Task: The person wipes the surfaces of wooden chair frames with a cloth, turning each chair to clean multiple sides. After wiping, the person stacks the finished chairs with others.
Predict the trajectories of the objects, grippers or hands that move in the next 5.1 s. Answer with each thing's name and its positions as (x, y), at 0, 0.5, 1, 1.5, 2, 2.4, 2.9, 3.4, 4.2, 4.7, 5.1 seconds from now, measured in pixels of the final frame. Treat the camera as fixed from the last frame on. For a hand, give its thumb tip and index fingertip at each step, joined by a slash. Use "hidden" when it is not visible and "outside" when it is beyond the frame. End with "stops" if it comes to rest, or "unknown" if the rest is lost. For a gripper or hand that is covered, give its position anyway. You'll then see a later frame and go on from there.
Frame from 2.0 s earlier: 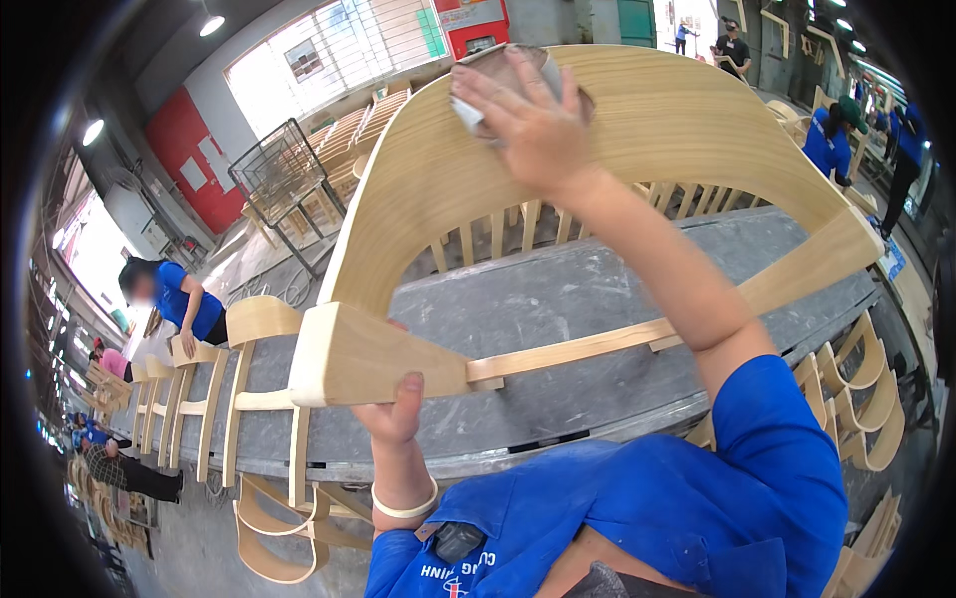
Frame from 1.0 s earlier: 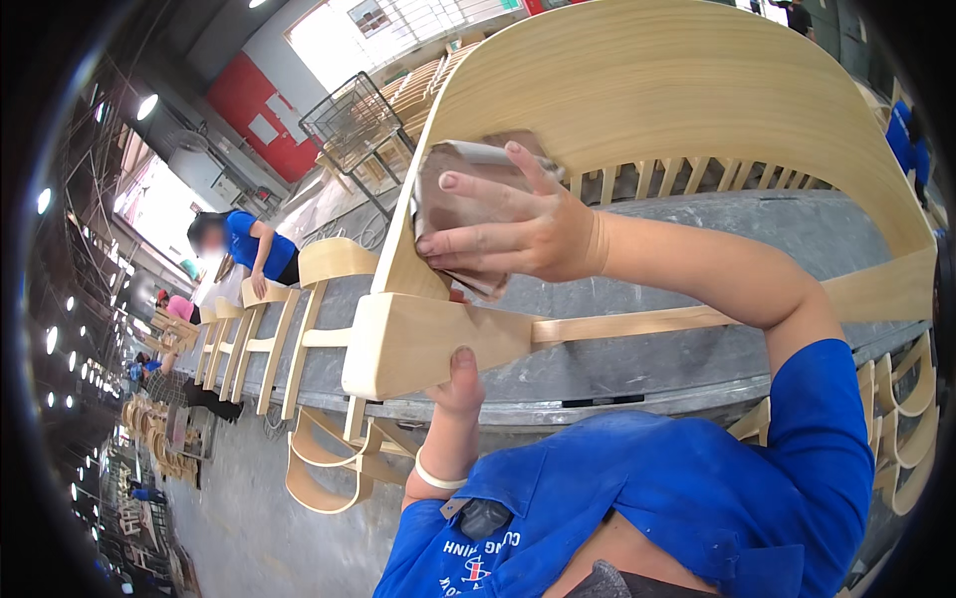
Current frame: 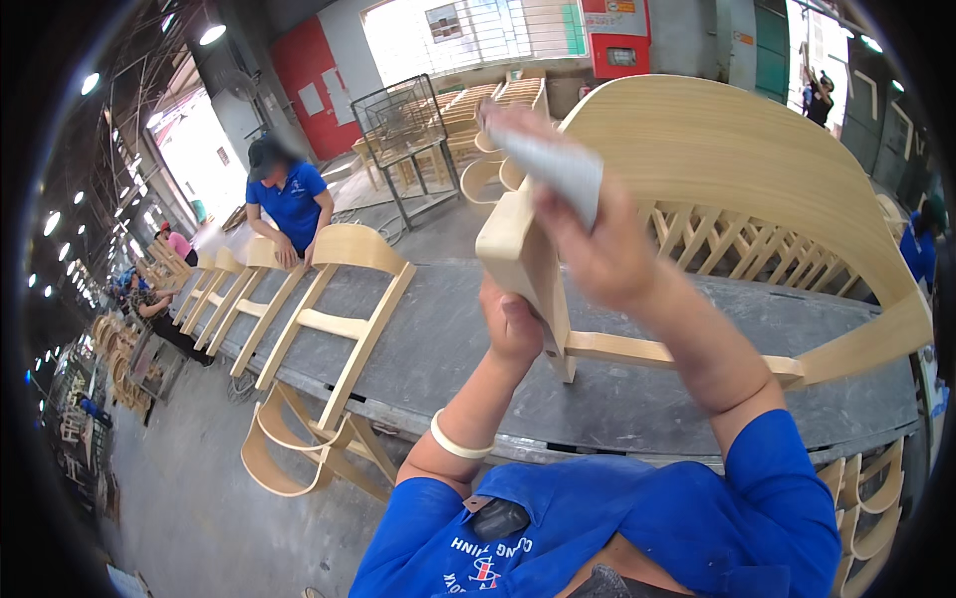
wooden chair frame with curved backrest: (657, 354) (660, 300) (651, 285) (655, 280) (651, 280) (640, 278) (657, 290) (670, 306) (698, 337) (694, 360) (707, 341)
grey wiping cloth: (550, 161) (548, 96) (540, 79) (558, 62) (577, 84) (590, 101) (592, 54) (540, 96) hidden hidden (939, 339)
left hand: (500, 302)/(515, 228) (604, 175)/(553, 131) (596, 165)/(562, 130) (604, 166)/(564, 129) (608, 166)/(571, 128) (604, 163)/(567, 127) (610, 188)/(568, 141) (614, 206)/(572, 154) (617, 284)/(572, 204) (599, 309)/(580, 246) (480, 265)/(515, 164)
right hand: (526, 208)/(504, 147) (559, 111)/(563, 106) (559, 106)/(567, 102) (540, 65)/(570, 83) (566, 100)/(578, 88) (574, 140)/(568, 100) (584, 57)/(586, 54) (555, 142)/(555, 127) unknown

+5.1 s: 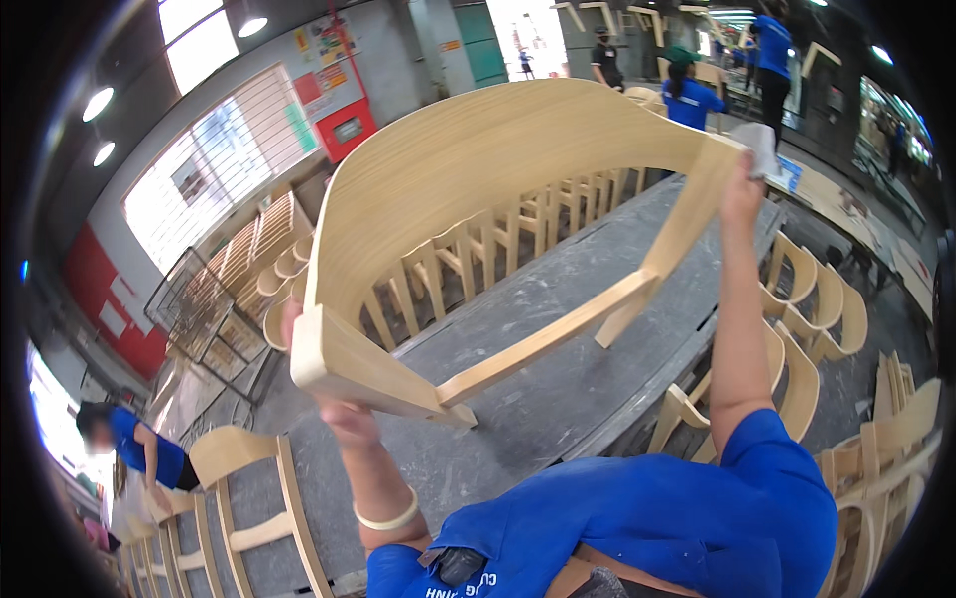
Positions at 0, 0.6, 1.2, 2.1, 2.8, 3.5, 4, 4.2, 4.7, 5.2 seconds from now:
wooden chair frame with curved backrest: (550, 338) (506, 321) (485, 324) (510, 306) (531, 294) (620, 289) (600, 296) (624, 298) (564, 320) (570, 317)
grey wiping cloth: (754, 149) (342, 156) (309, 212) (346, 173) (430, 235) (666, 167) (650, 182) (667, 195) (748, 140) (713, 117)
left hand: (321, 427)/(292, 311) (272, 199)/(309, 173) (257, 206)/(289, 151) (269, 197)/(302, 147) (271, 190)/(300, 152) (339, 204)/(303, 176) unknown
right hand: (744, 150)/(746, 143) (361, 175)/(340, 144) (326, 234)/(328, 212) (308, 243)/(320, 212) (430, 260)/(412, 216) (661, 173)/(654, 157) (641, 185)/(637, 163) (659, 194)/(660, 167) (740, 151)/(734, 121) (711, 126)/(726, 148)

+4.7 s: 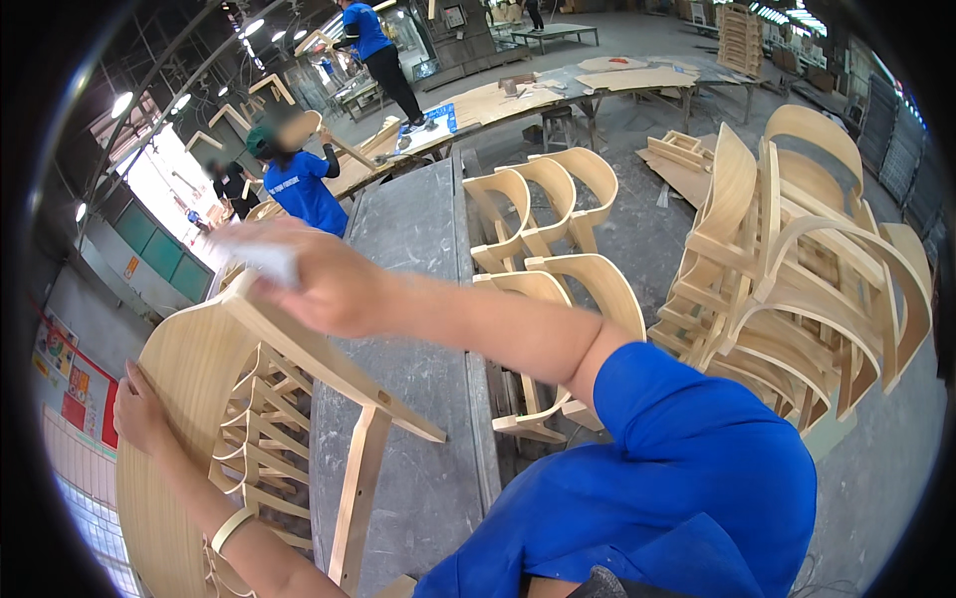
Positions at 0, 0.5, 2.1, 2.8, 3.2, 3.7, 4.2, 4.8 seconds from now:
wooden chair frame with curved backrest: (356, 501) (355, 498) (350, 496) (356, 485) (358, 478) (365, 480) (362, 485) (359, 486)
grey wiping cloth: (266, 260) (223, 279) (275, 266) (262, 264) (378, 266) (377, 348) (327, 328) (414, 324)
left hand: (129, 362)/(136, 390) (134, 353)/(140, 383) (133, 351)/(137, 376) (136, 352)/(139, 381) (139, 342)/(145, 379) stops
right hand: (260, 298)/(241, 256) (221, 306)/(270, 279) (273, 321)/(243, 283) (263, 309)/(238, 274) (381, 292)/(358, 243) (374, 369)/(351, 336) (331, 368)/(300, 335) (408, 337)/(388, 307)

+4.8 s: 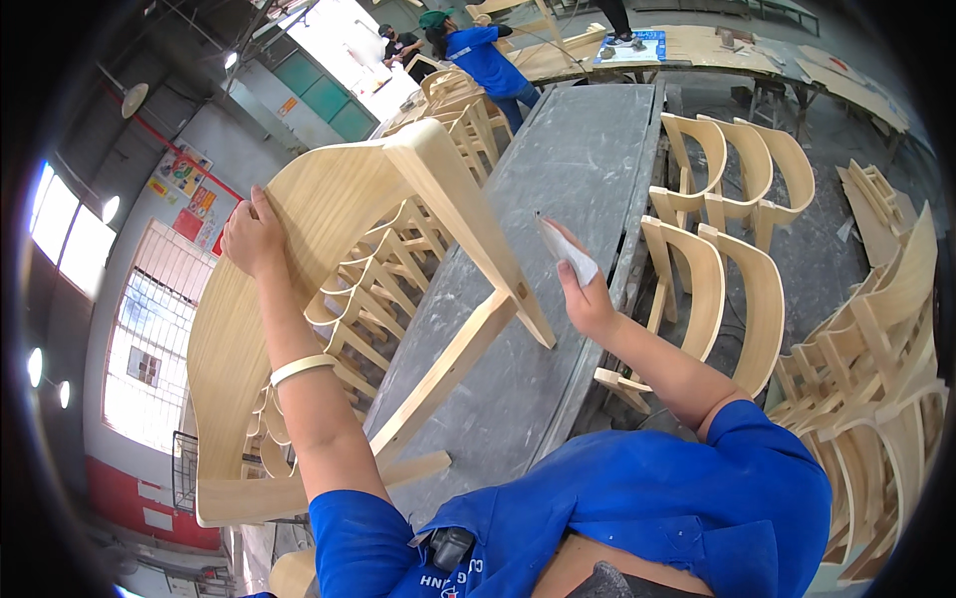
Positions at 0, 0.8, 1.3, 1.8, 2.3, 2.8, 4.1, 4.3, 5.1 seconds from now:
wooden chair frame with curved backrest: (442, 377) (404, 359) (402, 349) (403, 345) (411, 354) (413, 367) (420, 359) (422, 357) (405, 327)
grey wiping cloth: (568, 251) (450, 144) (443, 145) (498, 170) (549, 197) (594, 224) (632, 422) (631, 423) (632, 401)
left hand: (258, 187)/(259, 215) outside unknown
right hand: (556, 262)/(547, 223) (420, 166)/(422, 151) (415, 161)/(429, 141) (410, 158)/(427, 143) (432, 157)/(436, 139) (605, 222)/(587, 224) (637, 411)/(637, 422) (635, 412)/(636, 422) (636, 380)/(627, 387)

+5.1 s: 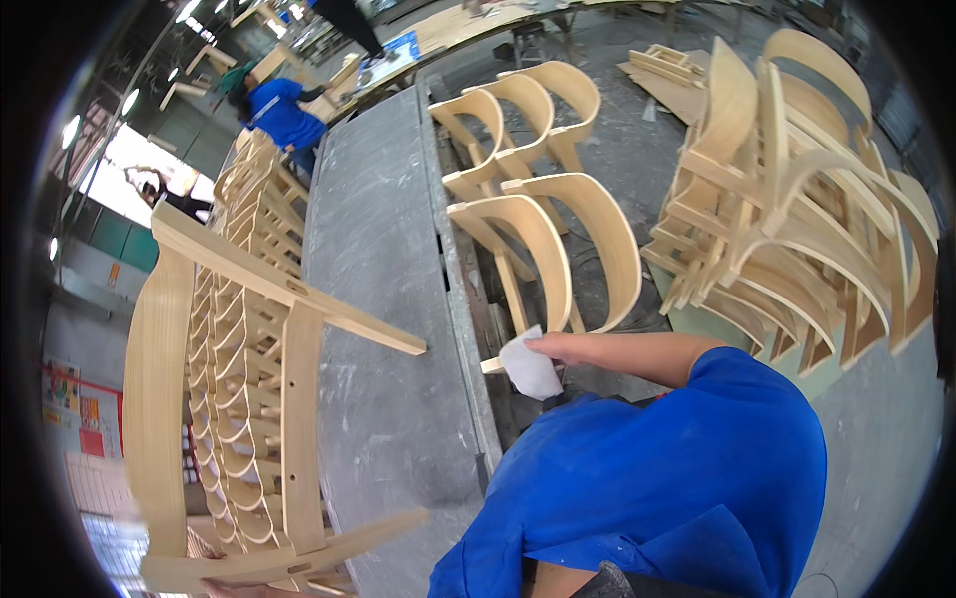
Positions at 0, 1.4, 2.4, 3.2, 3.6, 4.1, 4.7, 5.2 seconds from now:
wooden chair frame with curved backrest: (300, 426) (269, 323) (291, 267) (216, 322) (142, 319) hidden hidden (865, 94)
grey wiping cloth: (530, 365) (484, 249) (328, 337) (298, 417) (232, 390) (823, 28) hidden (852, 99)
left hand: (205, 580)/(199, 560) (91, 324)/(71, 324) (192, 515)/(176, 512) outside outside (101, 485)/(81, 408) unknown
right hand: (521, 346)/(518, 356) (474, 214)/(456, 215) (323, 318)/(317, 315) (280, 409)/(280, 396) (189, 419)/(216, 323) unknown

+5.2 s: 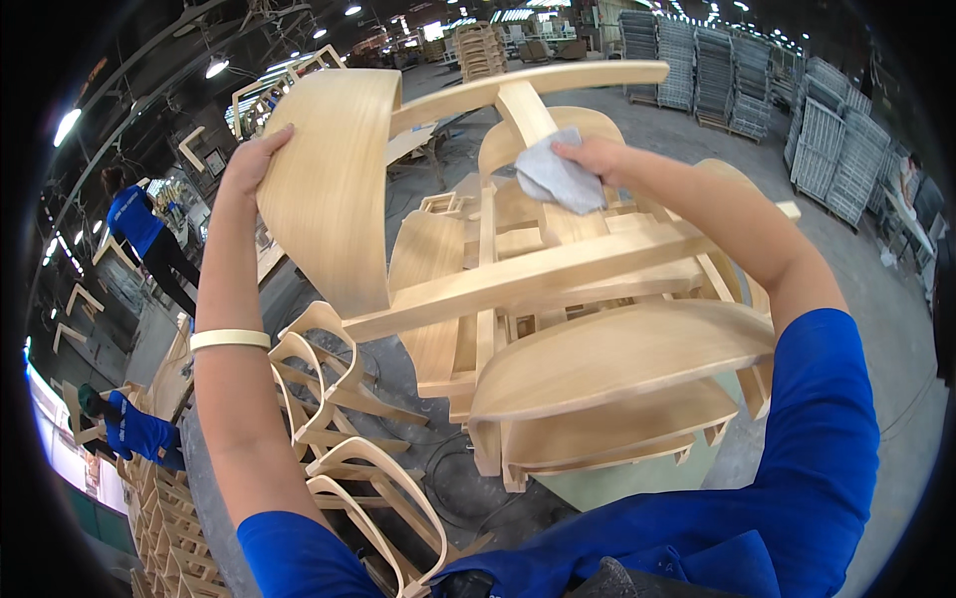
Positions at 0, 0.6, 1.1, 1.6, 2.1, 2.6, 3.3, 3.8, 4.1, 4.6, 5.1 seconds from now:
wooden chair frame with curved backrest: (545, 172) (550, 208) (556, 219) (555, 233) (561, 238) (561, 238) (561, 238) hidden hidden hidden hidden
grey wiping cloth: (557, 172) (566, 227) (574, 247) (588, 234) (594, 89) (786, 130) outside outside outside outside outside
left hand: (291, 127)/(300, 139) (359, 159)/(360, 170) (381, 163)/(381, 176) (379, 167)/(380, 182) (312, 261)/(328, 268) outside unknown
right hand: (548, 145)/(553, 156) (561, 200)/(561, 214) (569, 219)/(571, 231) (580, 205)/(584, 217) (584, 52)/(592, 66) (848, 90)/(804, 81) outside outside outside outside outside

